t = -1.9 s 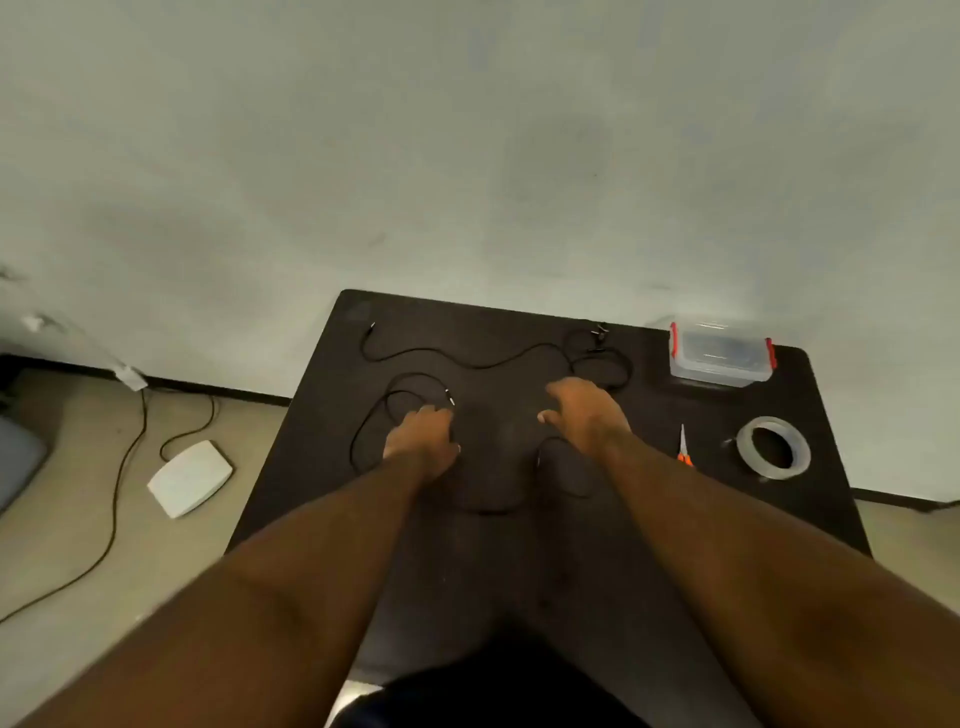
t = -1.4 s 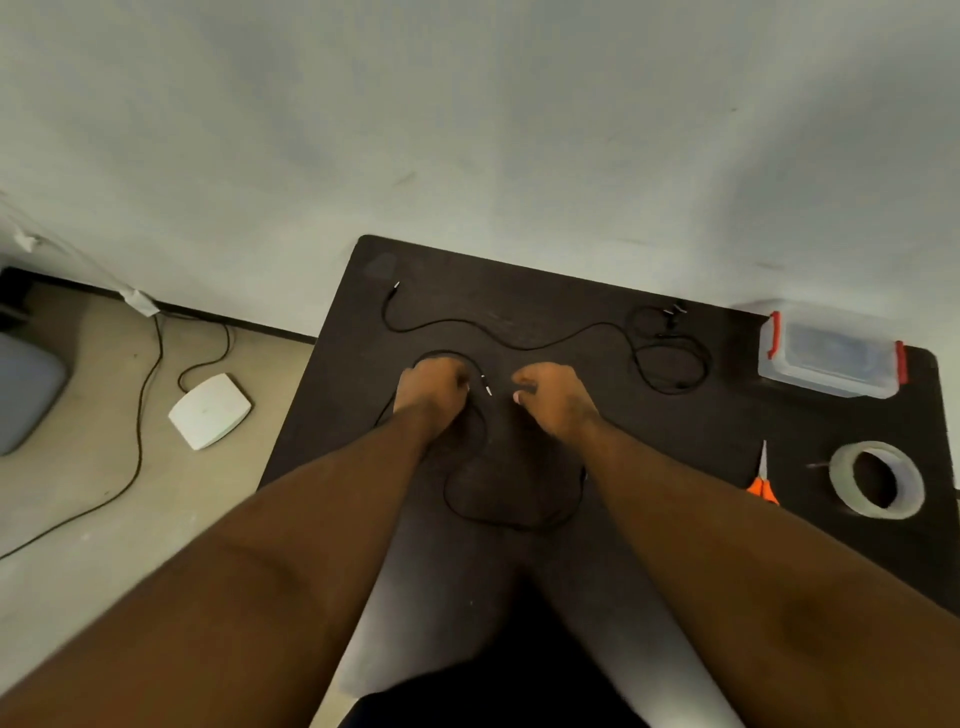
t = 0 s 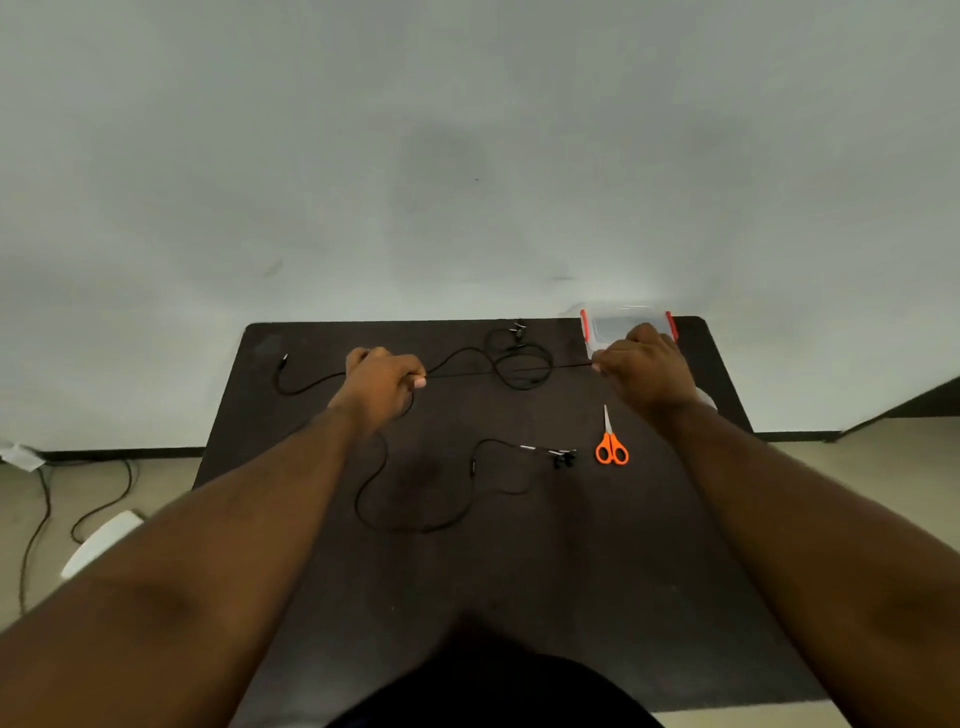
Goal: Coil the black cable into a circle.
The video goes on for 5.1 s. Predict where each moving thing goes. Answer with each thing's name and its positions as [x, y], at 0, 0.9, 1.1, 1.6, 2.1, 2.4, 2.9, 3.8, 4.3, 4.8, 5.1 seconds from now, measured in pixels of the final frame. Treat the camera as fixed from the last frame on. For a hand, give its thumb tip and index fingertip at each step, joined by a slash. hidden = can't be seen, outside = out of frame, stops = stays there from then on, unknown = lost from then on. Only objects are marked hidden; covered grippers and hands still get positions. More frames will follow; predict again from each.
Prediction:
black earphone cable: [458, 450] [466, 472] [475, 461] [478, 453] [475, 449] [477, 447] [479, 447] [485, 451] [491, 445] [491, 429] [485, 441]
left hand: [404, 378]/[416, 384] [498, 404]/[488, 412] [494, 409]/[488, 420] [446, 419]/[439, 431] [433, 404]/[434, 412] [477, 402]/[474, 411] [453, 385]/[450, 393] [488, 379]/[486, 388] [440, 375]/[442, 382] [417, 359]/[417, 364] [487, 367]/[487, 374]
right hand: [609, 367]/[607, 367] [494, 410]/[495, 398] [495, 415]/[493, 409] [554, 417]/[550, 419] [581, 405]/[569, 395] [491, 416]/[484, 381] [525, 379]/[525, 384] [495, 400]/[495, 350] [550, 377]/[548, 375] [590, 363]/[585, 359] [503, 405]/[506, 339]

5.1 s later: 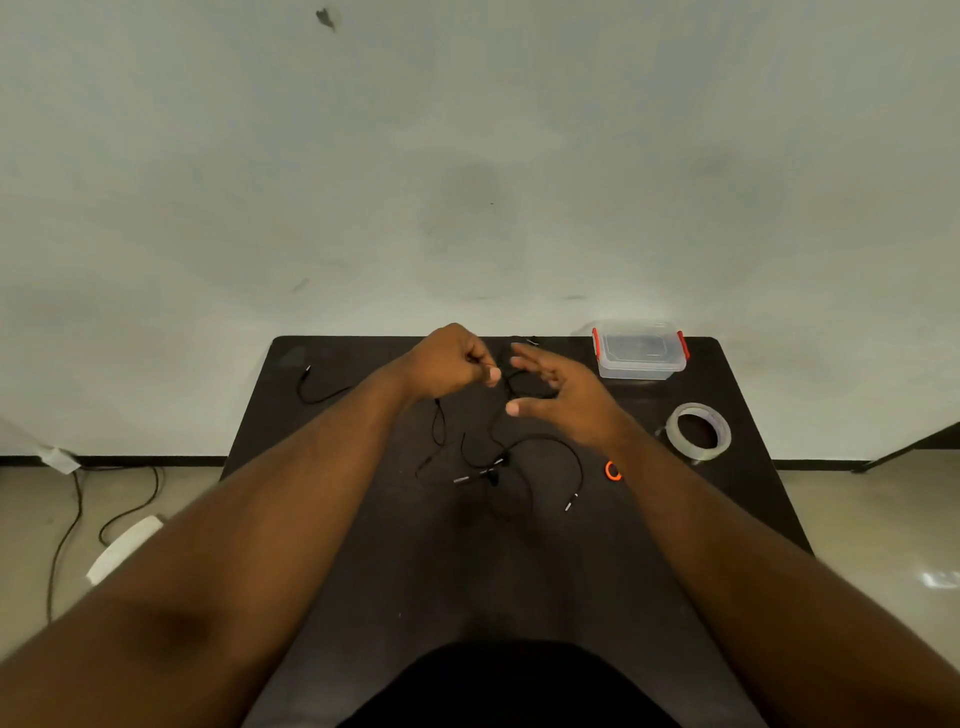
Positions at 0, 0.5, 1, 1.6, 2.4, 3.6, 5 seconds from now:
black earphone cable: [492, 447] [498, 446] [499, 430] [501, 434] [521, 431] [527, 429] [497, 463]
left hand: [495, 377]/[495, 383] [482, 384]/[477, 393] [445, 370]/[429, 388] [512, 366]/[496, 382] [464, 372]/[450, 387] [424, 378]/[413, 391] [495, 414]/[499, 406]
right hand: [510, 413]/[515, 351] [535, 378]/[533, 379] [594, 365]/[593, 368] [511, 397]/[508, 362] [582, 351]/[576, 348] [606, 371]/[606, 382] [506, 428]/[514, 442]

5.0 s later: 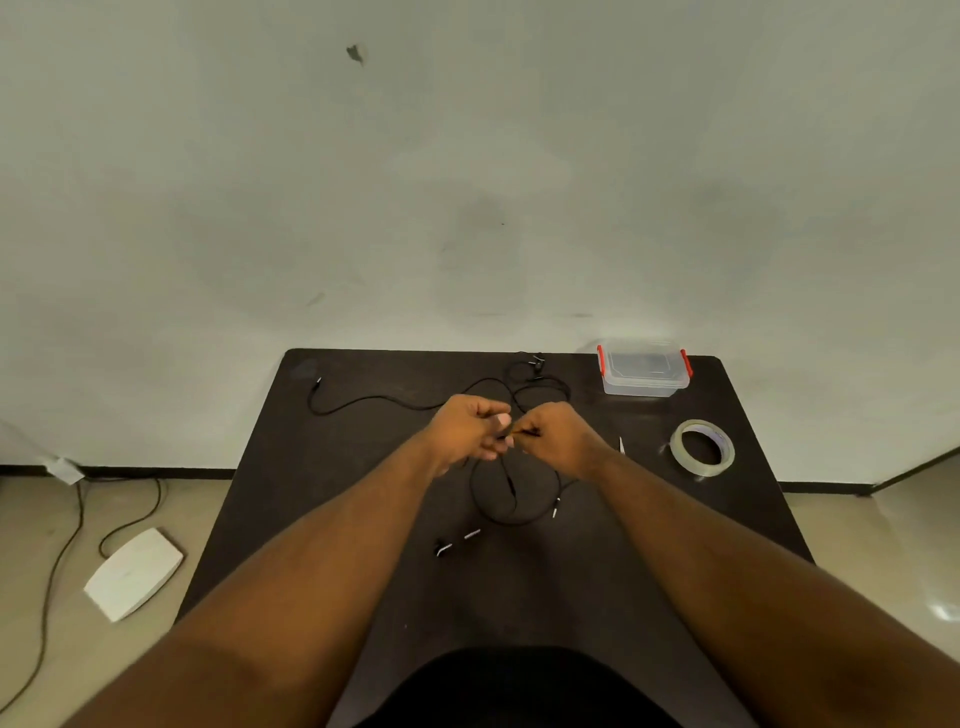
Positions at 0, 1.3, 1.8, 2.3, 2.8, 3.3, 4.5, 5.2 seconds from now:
black earphone cable: [506, 473] [521, 458] [511, 439] [503, 440] [509, 458] [477, 416] [471, 426] [495, 464]
left hand: [505, 424]/[508, 418] [525, 406]/[530, 404] [437, 407]/[442, 412] [412, 402]/[411, 397] [518, 415]/[520, 424] [426, 384]/[427, 393] [426, 388]/[429, 383] [527, 416]/[521, 416]
right hand: [515, 439]/[523, 453] [525, 424]/[528, 434] [570, 419]/[575, 431] [575, 420]/[579, 431] [526, 426]/[526, 427] [607, 407]/[604, 403] [590, 415]/[591, 421] [522, 416]/[523, 421]

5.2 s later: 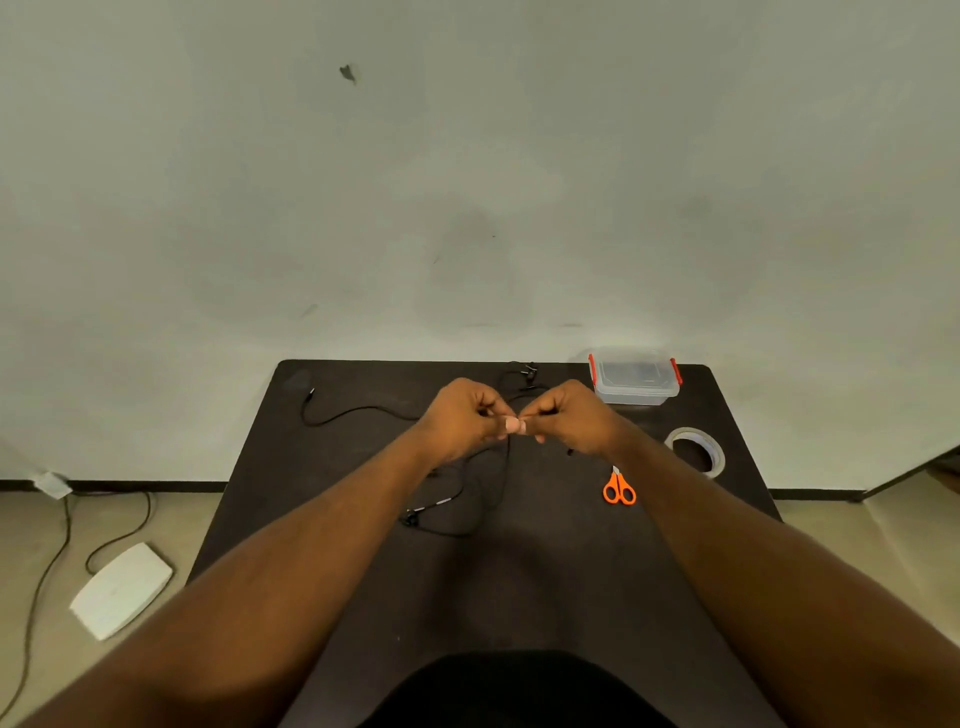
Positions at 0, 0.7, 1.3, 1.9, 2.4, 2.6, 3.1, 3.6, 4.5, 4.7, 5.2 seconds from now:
black earphone cable: [487, 473] [454, 428] [440, 460] [483, 447] [442, 460] [448, 449] [481, 426] [470, 448] [493, 441] [516, 423] [507, 401]
left hand: [518, 425]/[512, 425] [470, 349]/[471, 354] [482, 402]/[482, 407] [516, 401]/[523, 412] [489, 400]/[489, 408] [503, 382]/[505, 390] [517, 412]/[518, 428] [502, 386]/[503, 391] [496, 394]/[495, 401] [503, 405]/[514, 404] [502, 414]/[493, 432]
right hand: [514, 425]/[514, 430] [528, 399]/[510, 412] [510, 423]/[522, 441] [527, 352]/[505, 336] [497, 425]/[509, 443] [491, 425]/[481, 422] [514, 361]/[504, 355] [487, 433]/[478, 436] [482, 436]/[475, 442] [512, 390]/[481, 390] [508, 404]/[532, 427]

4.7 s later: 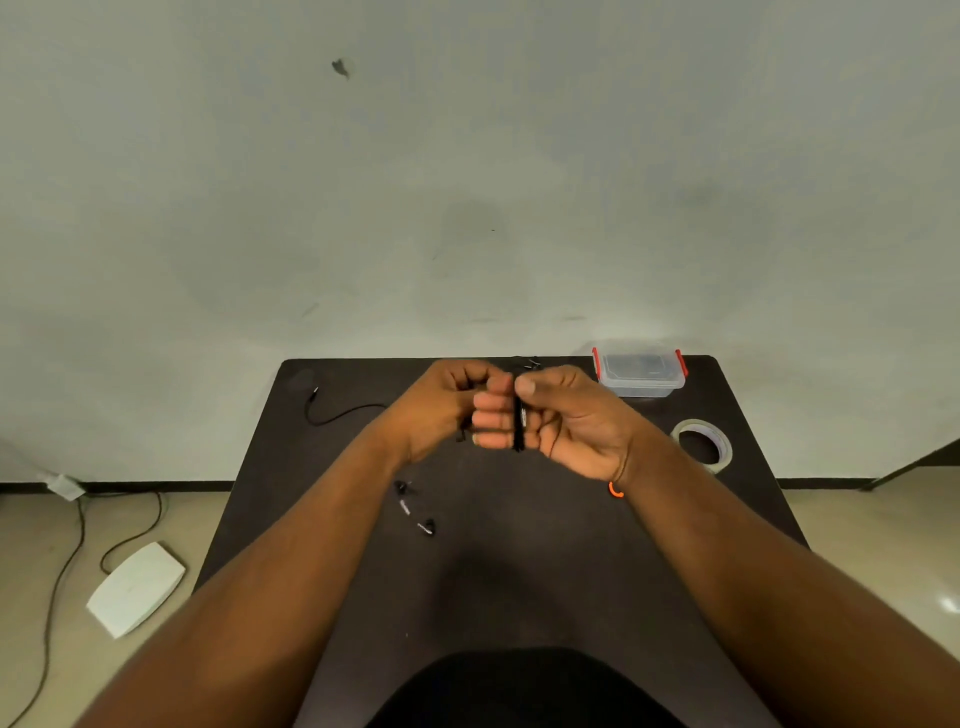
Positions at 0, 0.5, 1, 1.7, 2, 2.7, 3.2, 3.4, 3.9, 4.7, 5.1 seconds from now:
black earphone cable: [518, 420] [508, 397] [516, 445] [500, 392] [503, 416] [527, 383] [509, 393] [506, 414] [524, 446] [523, 462] [524, 474]
left hand: [504, 402]/[515, 401] [504, 411]/[495, 429] [512, 398]/[510, 402] [503, 412]/[502, 438] [491, 430]/[493, 433] [510, 398]/[529, 395] [516, 438]/[494, 457] [500, 431]/[496, 429] [503, 424]/[516, 424] [492, 452]/[511, 397] [505, 445]/[510, 436]
right hand: [512, 388]/[481, 388] [509, 401]/[535, 423] [502, 440]/[487, 449] [494, 399]/[495, 415] [504, 431]/[541, 444] [536, 359]/[504, 350] [501, 410]/[506, 424] [501, 433]/[541, 446] [501, 446]/[507, 466] [505, 439]/[497, 454] [499, 455]/[495, 465]

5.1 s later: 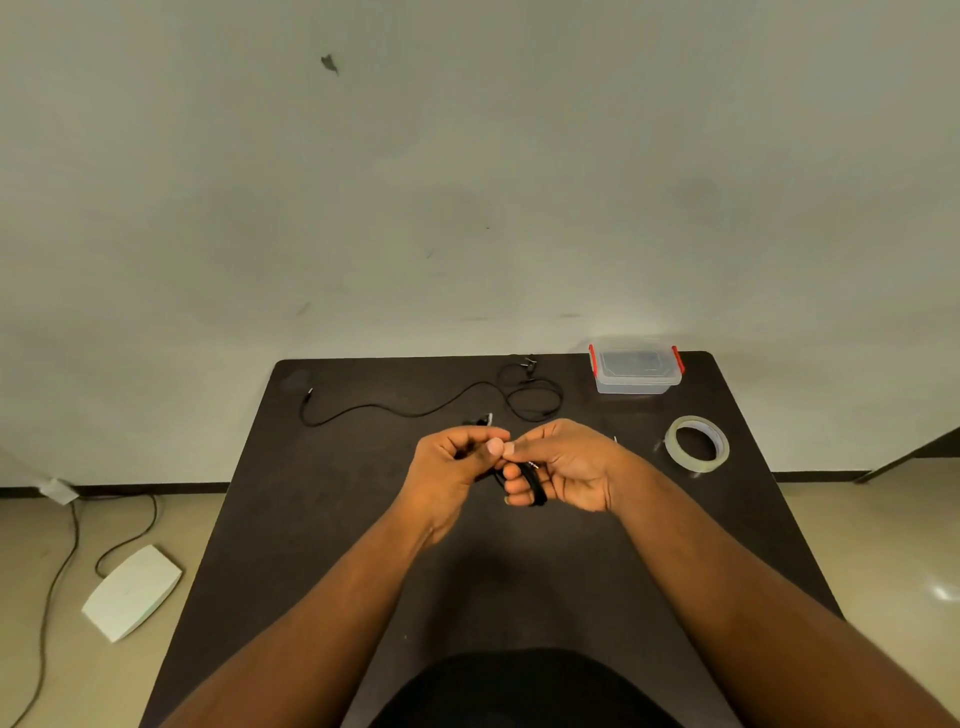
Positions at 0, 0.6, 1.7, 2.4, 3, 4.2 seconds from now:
black earphone cable: [522, 474] [515, 479] [489, 458] [497, 461] [490, 488] [506, 457]
left hand: [502, 446]/[507, 436] [503, 449]/[515, 450] [482, 430]/[486, 423] [502, 456]/[482, 421] [480, 474]/[496, 467] [495, 457]/[500, 464]
right hand: [497, 456]/[492, 466] [504, 436]/[501, 461] [505, 451]/[497, 439] [512, 448]/[504, 432] [494, 464]/[490, 466] [513, 437]/[500, 417]

